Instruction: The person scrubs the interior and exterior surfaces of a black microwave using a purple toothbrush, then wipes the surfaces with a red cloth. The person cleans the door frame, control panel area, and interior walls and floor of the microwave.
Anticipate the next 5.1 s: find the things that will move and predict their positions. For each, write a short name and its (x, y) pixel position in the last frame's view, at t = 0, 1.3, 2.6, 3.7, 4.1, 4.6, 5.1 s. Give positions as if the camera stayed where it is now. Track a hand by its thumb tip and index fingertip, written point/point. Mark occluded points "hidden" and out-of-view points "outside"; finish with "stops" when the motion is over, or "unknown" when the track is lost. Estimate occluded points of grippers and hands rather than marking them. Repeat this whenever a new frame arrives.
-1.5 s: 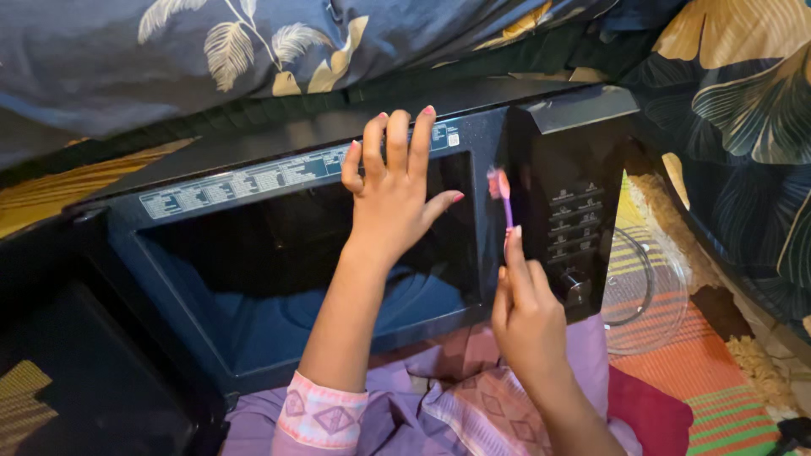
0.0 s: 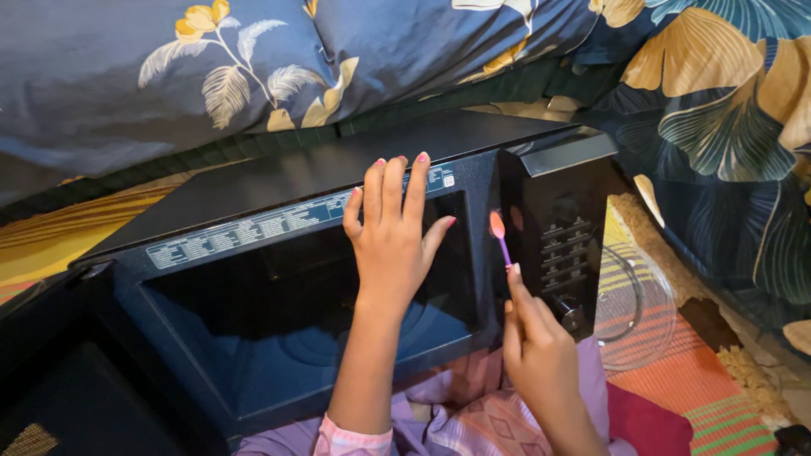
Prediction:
purple and pink toothbrush: (507, 260) (509, 266) (511, 273) (519, 267) (503, 260) (501, 229) (499, 219)
right hand: (509, 308)/(512, 265) (512, 310)/(516, 278) (518, 322)/(519, 289) (521, 317)/(527, 276) (500, 305)/(511, 269) (496, 277)/(506, 237) (494, 264)/(501, 229)

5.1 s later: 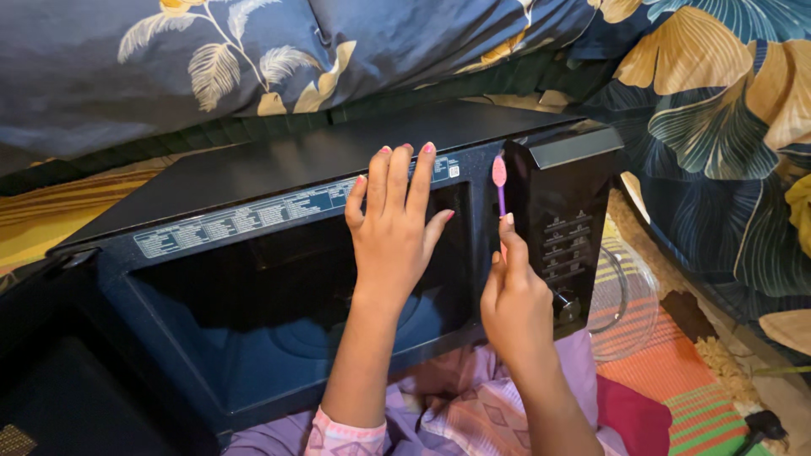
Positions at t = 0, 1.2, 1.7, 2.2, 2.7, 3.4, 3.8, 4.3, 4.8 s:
purple and pink toothbrush: (503, 213) (509, 280) (515, 322) (494, 368) (479, 365) (450, 375) (463, 368) (460, 367) (390, 376)
left hand: (448, 214)/(427, 149) (451, 216)/(430, 149) (454, 217)/(435, 150) (453, 214)/(432, 153) (452, 216)/(435, 158) (444, 225)/(444, 168) (393, 280)/(377, 234) (342, 337)/(329, 321) (340, 340)/(334, 347)
right hand: (497, 257)/(505, 223) (507, 321)/(516, 289) (518, 365)/(523, 330) (508, 412)/(505, 375) (490, 406)/(484, 376) (470, 420)/(462, 384) (482, 409)/(470, 378) (480, 406)/(470, 380) (421, 426)/(402, 370)

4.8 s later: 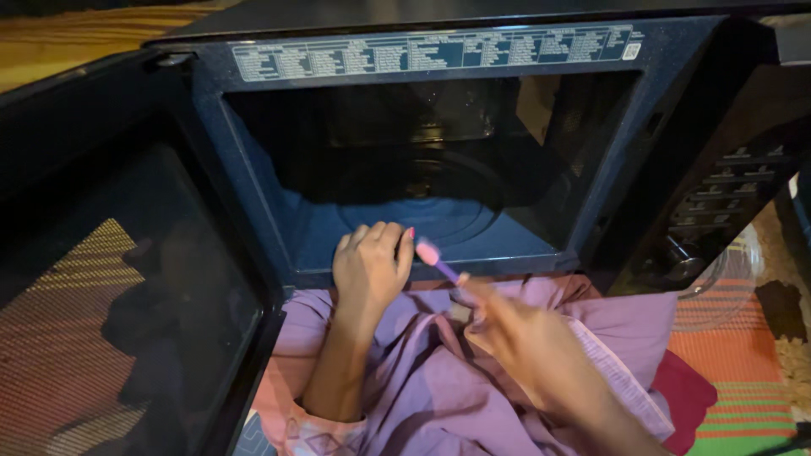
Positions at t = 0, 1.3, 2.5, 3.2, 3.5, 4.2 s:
purple and pink toothbrush: (456, 279) (424, 193) (447, 197) (451, 195) (445, 192) (459, 202)
left hand: (409, 233)/(400, 239) (416, 240)/(398, 223) (423, 222)/(426, 180) (420, 228)/(424, 189) (423, 226)/(420, 185) (419, 227)/(414, 182)
right hand: (479, 332)/(470, 276) (450, 211)/(433, 196) (474, 217)/(458, 204) (473, 216)/(460, 197) (467, 210)/(451, 195) (483, 221)/(470, 213)

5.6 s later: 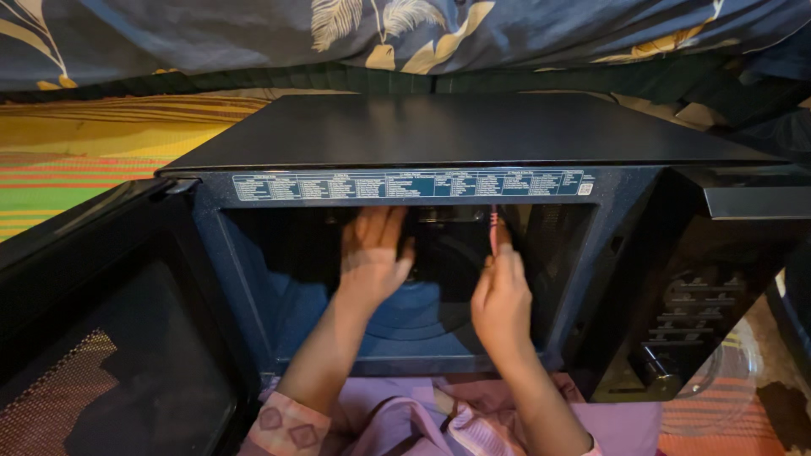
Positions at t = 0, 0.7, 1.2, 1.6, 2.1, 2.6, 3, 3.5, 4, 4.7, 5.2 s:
purple and pink toothbrush: (493, 222) (486, 221) (447, 254) (495, 242) (485, 241) (503, 235) (412, 259) (360, 288) (255, 284) (306, 237) (319, 239)
left hand: (410, 242)/(401, 201) (441, 258)/(440, 220) (399, 259)/(399, 244) (398, 341)/(389, 321) (408, 353)/(398, 332) (408, 355)/(401, 339) (408, 350)/(399, 339) (329, 358)/(330, 348) (297, 353)/(298, 337) (322, 341)/(309, 324) (326, 345)/(315, 332)
right hand: (490, 260)/(500, 224) (483, 261)/(492, 226) (459, 279)/(462, 252) (486, 273)/(500, 244) (485, 278)/(494, 245) (499, 281)/(511, 240) (437, 296)/(423, 262) (381, 321)/(369, 289) (279, 321)/(269, 283) (322, 252)/(320, 239) (321, 243)/(330, 234)

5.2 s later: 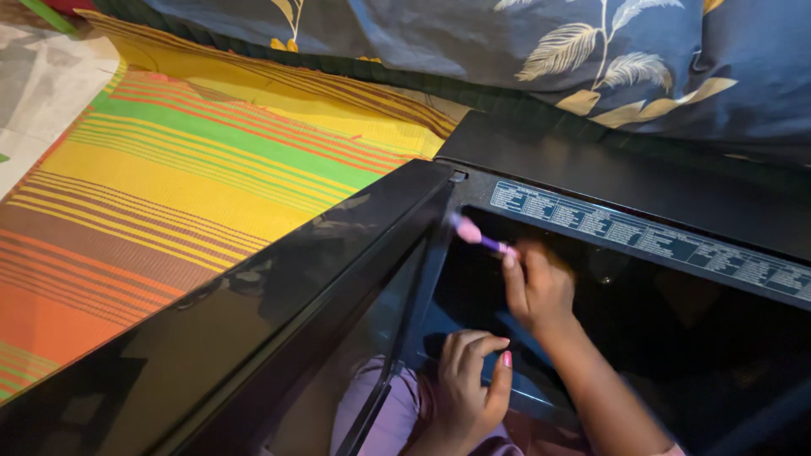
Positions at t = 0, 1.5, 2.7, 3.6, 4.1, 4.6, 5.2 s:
purple and pink toothbrush: (504, 250) (448, 302) (453, 292) (470, 273) (462, 297) (455, 314) (441, 319)
left hand: (505, 358)/(501, 341) (494, 349)/(456, 324) (513, 371)/(465, 335) (506, 356)/(465, 333) (505, 356)/(467, 335) (508, 370)/(477, 354) (526, 384)/(513, 382)
right hand: (509, 255)/(515, 248) (459, 301)/(461, 285) (459, 291)/(463, 281) (477, 274)/(482, 269) (471, 299)/(485, 298) (468, 314)/(475, 304) (457, 317)/(462, 307)

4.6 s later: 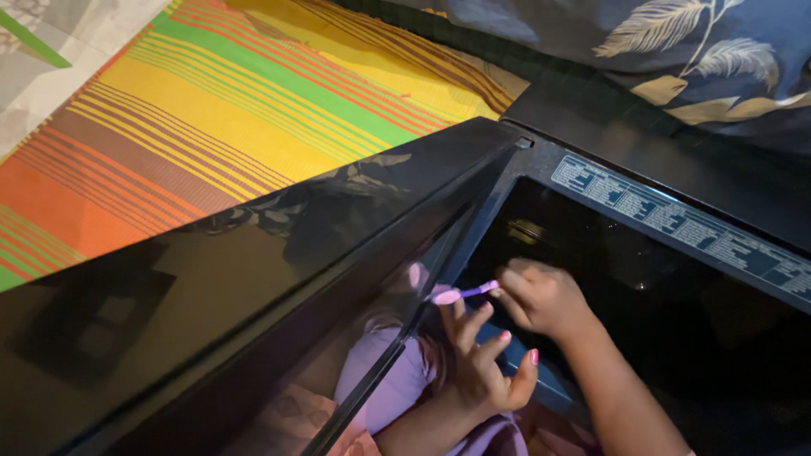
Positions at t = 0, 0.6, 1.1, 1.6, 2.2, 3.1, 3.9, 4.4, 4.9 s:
purple and pink toothbrush: (484, 289) (468, 291) (466, 295) (475, 286) (446, 314) (470, 297) (494, 268) (507, 255) (520, 219)
left hand: (531, 353)/(504, 331) (545, 372)/(534, 366) (541, 366)/(535, 359) (541, 366)/(534, 357) (542, 370)/(533, 362) (541, 366)/(528, 357) (521, 333)/(500, 318) (526, 326)/(495, 297) (527, 326)/(496, 295)
right hand: (497, 292)/(506, 283) (485, 292)/(493, 283) (481, 297)/(493, 287) (491, 286)/(498, 274) (466, 315)/(472, 301) (482, 298)/(495, 287) (503, 272)/(508, 259) (510, 263)/(519, 252) (517, 231)/(519, 220)

